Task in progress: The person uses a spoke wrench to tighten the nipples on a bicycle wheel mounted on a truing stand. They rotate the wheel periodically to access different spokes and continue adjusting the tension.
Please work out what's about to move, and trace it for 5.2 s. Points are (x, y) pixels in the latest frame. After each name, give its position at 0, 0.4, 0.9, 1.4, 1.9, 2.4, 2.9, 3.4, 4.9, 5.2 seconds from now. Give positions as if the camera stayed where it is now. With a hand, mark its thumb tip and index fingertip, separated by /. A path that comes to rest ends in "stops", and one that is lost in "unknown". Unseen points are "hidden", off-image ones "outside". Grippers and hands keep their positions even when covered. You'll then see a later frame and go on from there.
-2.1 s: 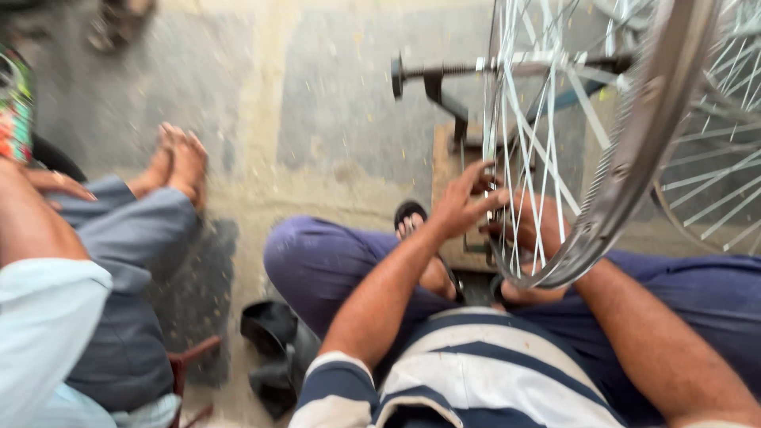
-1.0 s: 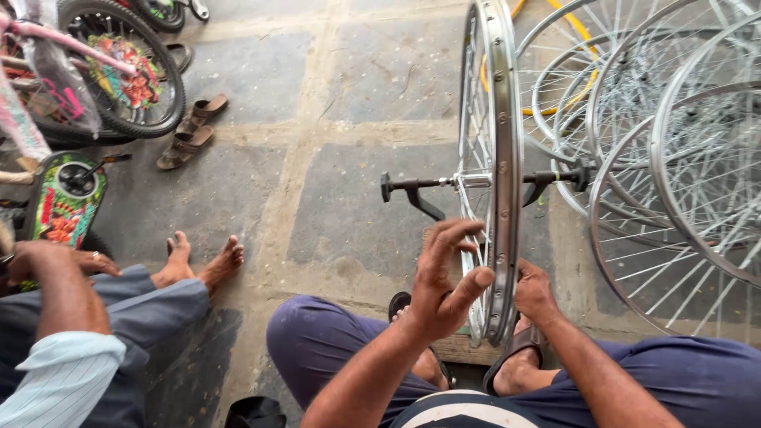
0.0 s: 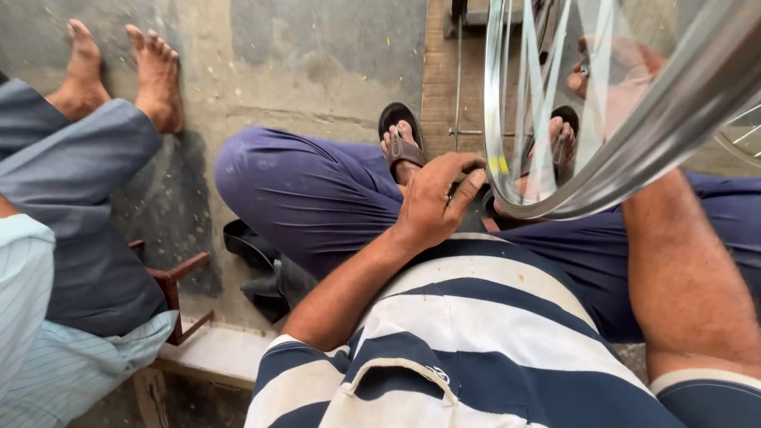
silver spoked bicycle wheel: (606, 77) (596, 100) (590, 103) (599, 112) (607, 119) (604, 121) (600, 125) (599, 125) (591, 115) (580, 110)
small metal spoke wrench: (585, 68) (583, 73) (582, 79) (579, 78) (577, 77) (575, 75) (571, 74) (566, 72) (558, 77) (526, 94)
left hand: (481, 176)/(479, 162) (485, 193)/(485, 177) (488, 145)/(489, 130) unknown
right hand: (572, 78)/(576, 54) (564, 83)/(575, 55) (565, 89)/(573, 63) (567, 85)/(577, 58) (564, 87)/(574, 54) (569, 83)/(575, 60) (551, 81)/(562, 56) (556, 87)/(566, 62) (548, 91)/(554, 66) (522, 107)/(526, 82)

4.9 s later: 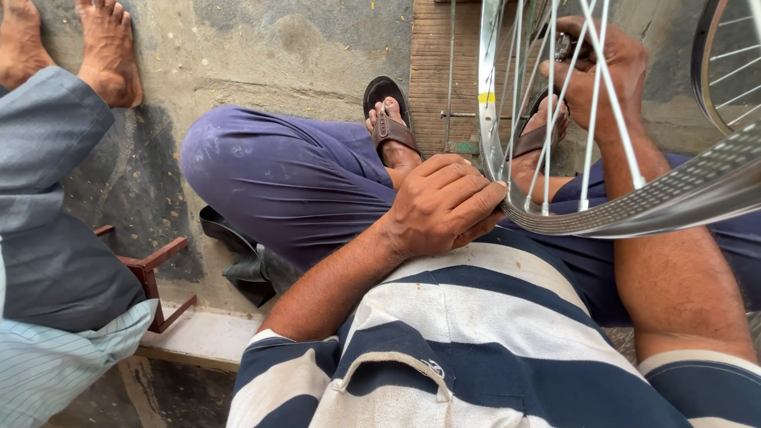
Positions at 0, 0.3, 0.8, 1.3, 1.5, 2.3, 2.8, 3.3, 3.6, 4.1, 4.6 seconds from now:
silver spoked bicycle wheel: (606, 95) (592, 89) (608, 85) (605, 90) (607, 88) (613, 77) (637, 50) (652, 5) (657, 9) (657, 55) (624, 65)
small metal spoke wrench: (562, 46) (527, 65) (524, 102) (528, 105) (528, 106) (532, 99) (521, 95) (509, 106) (513, 108) (545, 45) (570, 35)
left hand: (507, 219)/(503, 190) (490, 84)/(485, 52) (526, 91)/(515, 24) (529, 87)/(516, 21) (528, 86)/(517, 21) (527, 85)/(513, 22) (521, 83)/(506, 25) (517, 83)/(505, 29) (518, 86)/(506, 31) (542, 139)/(542, 97) (486, 169)/(488, 145)
right hand: (551, 63)/(560, 34) (523, 81)/(528, 52) (499, 114)/(509, 88) (486, 109)/(509, 89) (486, 112)/(507, 89) (497, 106)/(507, 85) (519, 92)/(512, 74) (491, 109)/(502, 83) (486, 115)/(500, 84) (525, 66)/(534, 37) (553, 48)/(568, 26)

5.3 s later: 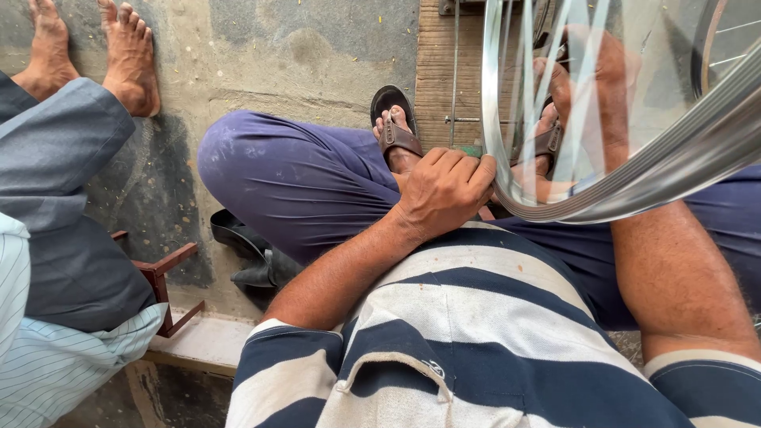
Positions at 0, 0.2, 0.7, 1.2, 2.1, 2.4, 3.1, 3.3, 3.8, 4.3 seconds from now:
silver spoked bicycle wheel: (601, 83) (600, 85) (601, 87) (599, 88) (599, 86) (602, 89) (607, 85) (604, 85) outside outside
small metal spoke wrench: (559, 53) (559, 55) (558, 54) (548, 56) (516, 93) (502, 117) (502, 115) (501, 114) (508, 108) (542, 46)
left hand: (490, 181)/(488, 160) (490, 183)/(488, 160) (491, 182)/(488, 159) (490, 180)/(488, 158) (506, 192)/(497, 154) (516, 77)/(489, 21) (522, 79)/(512, 32) (521, 81)/(513, 36) (506, 83)/(500, 35) outside
right hand: (538, 67)/(554, 49) (537, 66)/(554, 50) (540, 66)/(555, 52) (540, 68)/(555, 48) (510, 106)/(517, 73) (505, 130)/(500, 91) (504, 128)/(498, 104) (494, 127)/(497, 105) (520, 110)/(514, 91) (542, 51)/(545, 33)

